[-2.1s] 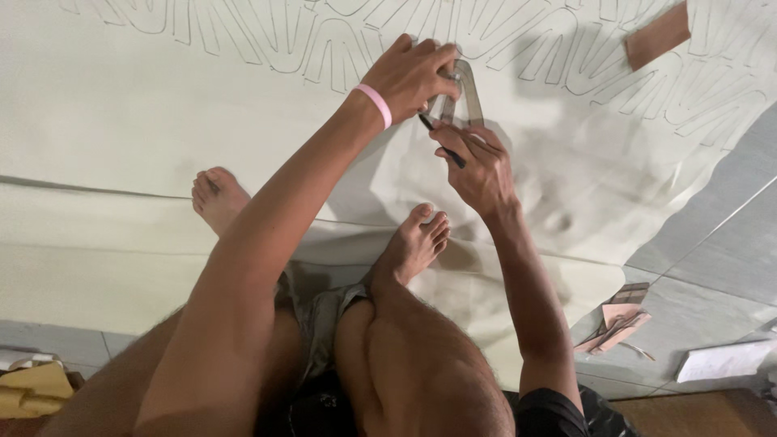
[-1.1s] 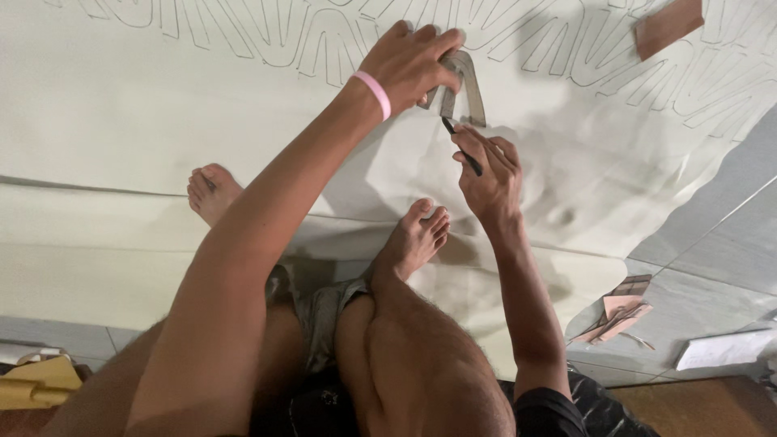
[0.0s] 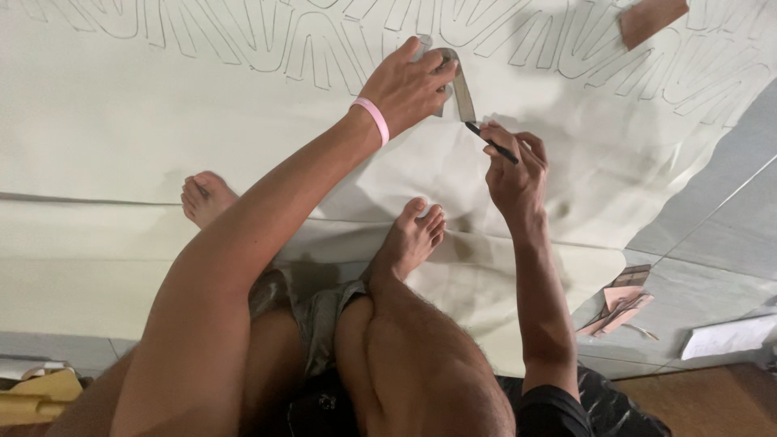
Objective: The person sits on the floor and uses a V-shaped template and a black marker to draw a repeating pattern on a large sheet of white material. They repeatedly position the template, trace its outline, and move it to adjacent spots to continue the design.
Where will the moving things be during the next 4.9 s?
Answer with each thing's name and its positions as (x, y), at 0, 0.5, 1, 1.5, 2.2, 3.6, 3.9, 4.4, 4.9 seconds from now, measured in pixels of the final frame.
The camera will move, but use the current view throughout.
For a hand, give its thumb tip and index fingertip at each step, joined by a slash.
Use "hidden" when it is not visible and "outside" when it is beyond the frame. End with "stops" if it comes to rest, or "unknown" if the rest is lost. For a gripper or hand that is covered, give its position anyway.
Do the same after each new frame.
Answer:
gray three-pronged V-shaped template: (452, 79) (402, 36) (503, 102) (506, 92) (507, 91) (474, 81) (478, 85) (476, 82) (496, 89)
black marker pen: (492, 142) (559, 168) (545, 144) (545, 140) (544, 141) (480, 50) (505, 64) (495, 84) (543, 70)
left hand: (414, 95)/(422, 93) (401, 45)/(382, 30) (465, 127)/(470, 91) (470, 121)/(478, 83) (482, 117)/(477, 76) (480, 118)/(486, 80) (466, 117)/(492, 81) (470, 117)/(490, 86) (473, 116)/(499, 79)
right hand: (496, 138)/(489, 134) (565, 167)/(554, 159) (505, 142)/(535, 111) (499, 130)/(531, 102) (500, 128)/(531, 101) (491, 55)/(477, 65) (506, 60)/(501, 59) (511, 87)/(500, 102) (546, 70)/(538, 67)

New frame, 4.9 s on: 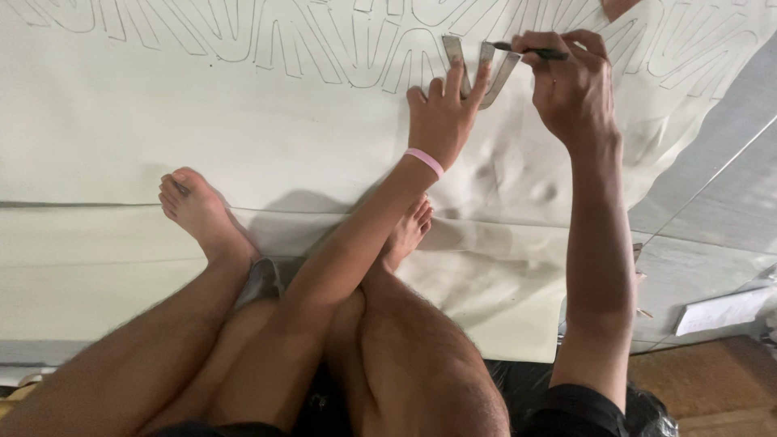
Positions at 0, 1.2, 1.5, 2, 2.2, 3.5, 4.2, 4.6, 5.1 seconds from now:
gray three-pronged V-shaped template: (483, 73) (484, 83) (482, 86) (438, 62) (479, 124) (534, 100) (531, 100) (518, 91) (512, 93)
black marker pen: (529, 50) (512, 132) (495, 146) (551, 163) (538, 186) (590, 149) (592, 132) (529, 125) (566, 88)
left hand: (461, 103)/(486, 62) (471, 107)/(487, 75) (470, 106)/(485, 79) (441, 78)/(413, 60) (498, 192)/(473, 148) (504, 133)/(513, 113) (517, 118)/(530, 91) (499, 116)/(514, 96) (490, 119)/(537, 108)
right hand: (533, 50)/(525, 47) (513, 133)/(510, 124) (492, 148)/(492, 142) (548, 167)/(543, 150) (529, 176)/(539, 170) (549, 136)/(564, 116) (568, 127)/(580, 111) (541, 134)/(527, 127) (559, 100)/(558, 95)

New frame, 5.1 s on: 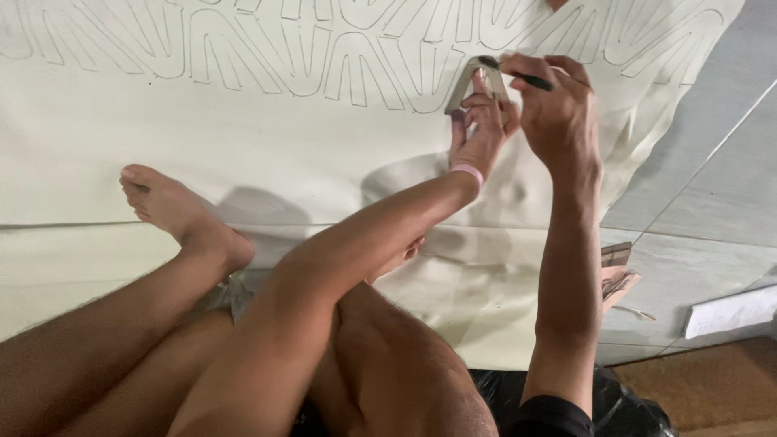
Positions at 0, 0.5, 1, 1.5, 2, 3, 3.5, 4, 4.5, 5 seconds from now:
gray three-pronged V-shaped template: (476, 85) (496, 90) (502, 97) (506, 97) (508, 96) (508, 93) (518, 67) (549, 106) (515, 128) (506, 115)
black marker pen: (516, 73) (543, 150) (510, 152) (520, 138) (540, 152) (569, 146) (534, 287) (546, 287) (555, 166) (556, 150)
left hand: (453, 112)/(501, 99) (470, 105)/(497, 90) (469, 109)/(490, 101) (470, 100)/(494, 95) (469, 102)/(487, 103) (477, 105)/(479, 103) (501, 75)/(493, 65) (497, 164)/(500, 153) (458, 158)/(468, 137) (457, 140)/(474, 117)
right hand: (510, 85)/(508, 81) (544, 153)/(537, 143) (507, 156)/(505, 146) (518, 141)/(520, 133) (542, 149)/(535, 144) (572, 142)/(562, 142) (548, 295)/(537, 278) (530, 268)/(548, 258) (509, 165)/(542, 138) (507, 147)/(535, 112)

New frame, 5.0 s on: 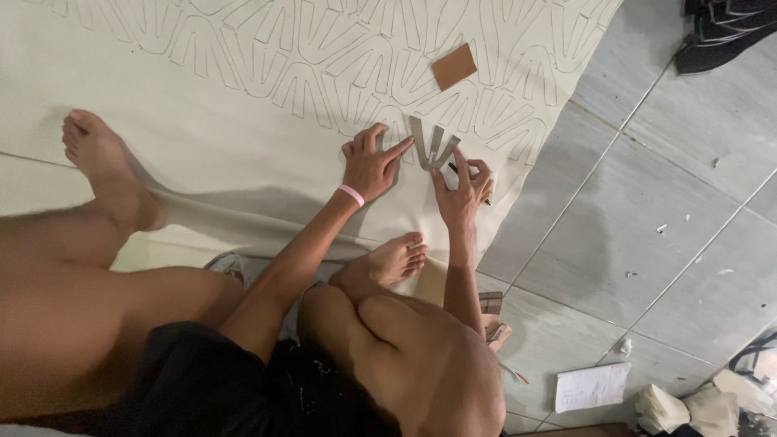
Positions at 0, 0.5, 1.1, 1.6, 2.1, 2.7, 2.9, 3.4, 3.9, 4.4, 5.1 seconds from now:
gray three-pronged V-shaped template: (433, 144) (434, 143) (437, 137) (419, 135) (418, 138) (424, 143) (421, 140) (427, 143) (434, 142) (434, 146) (440, 146)
black marker pen: (467, 182) (469, 181) (470, 178) (417, 157) (416, 119) (442, 129) (435, 139) (450, 131) (452, 172) (485, 154) (441, 192)
left hand: (394, 160)/(410, 143) (397, 160)/(412, 140) (423, 155)/(422, 134) (420, 162)/(426, 148) (424, 165)/(428, 144) (420, 165)/(431, 146) (420, 164)/(432, 146) (422, 167)/(433, 145) (419, 165)/(435, 148) (421, 161)/(434, 151) (430, 165)/(439, 153)
right hand: (433, 174)/(455, 150) (434, 173)/(457, 149) (438, 173)/(458, 149) (421, 173)/(414, 170) (415, 122)/(415, 127) (442, 129)/(437, 126) (438, 144)/(430, 140) (447, 132)/(446, 130) (449, 171)/(448, 171) (481, 151)/(478, 150) (439, 193)/(440, 185)

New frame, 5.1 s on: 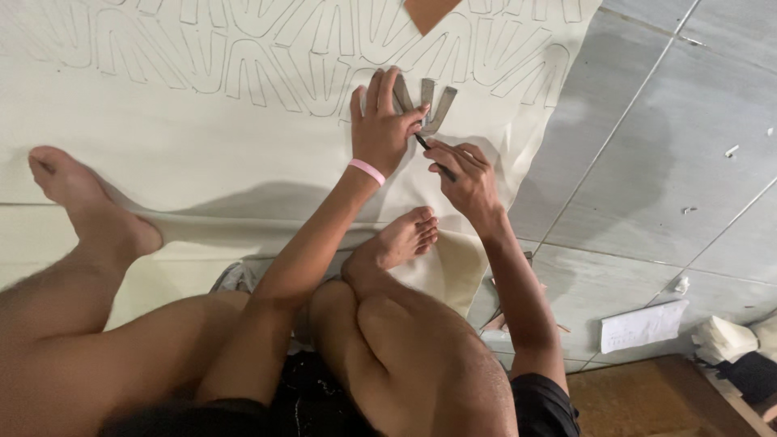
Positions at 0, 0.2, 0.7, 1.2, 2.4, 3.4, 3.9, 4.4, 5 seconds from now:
gray three-pronged V-shaped template: (426, 103) (431, 104) (510, 126) stops
black marker pen: (435, 158) (488, 149) (532, 159) (543, 162) stops
left hand: (419, 127)/(427, 111) (425, 132)/(429, 103) (493, 149)/(496, 111) (474, 137)/(485, 107) (473, 137)/(487, 110) (506, 145)/(518, 115) (480, 156)/(490, 125) (479, 160)/(490, 127) (483, 149)/(481, 105)
right hand: (433, 159)/(433, 151) (488, 154)/(487, 148) (503, 164)/(535, 144) (511, 156)/(535, 133) (505, 159)/(540, 128) (514, 156)/(540, 130) (510, 159)/(532, 136) (512, 161)/(532, 143) (506, 158)/(538, 129)

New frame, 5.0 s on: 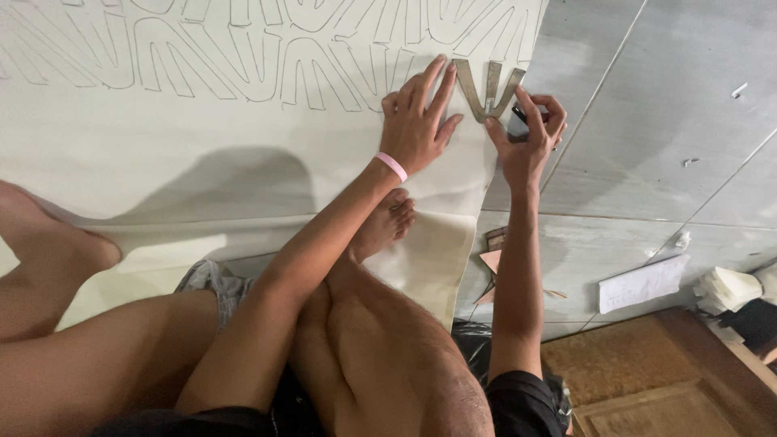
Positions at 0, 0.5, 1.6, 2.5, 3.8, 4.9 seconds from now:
gray three-pronged V-shaped template: (490, 90) (490, 91) (486, 89) (462, 86) (479, 86) (483, 92)
black marker pen: (529, 124) (529, 125) (570, 109) (462, 75) (507, 62) (547, 83)
left hand: (458, 120)/(450, 69) (457, 119)/(454, 73) (469, 107)/(482, 82) (476, 118)/(491, 92) (455, 120)/(483, 82) (454, 114)/(481, 85)
right hand: (486, 127)/(518, 92) (483, 129)/(514, 95) (551, 96)/(563, 82) (462, 86)/(460, 93) (509, 59)/(504, 72) (550, 79)/(543, 80)

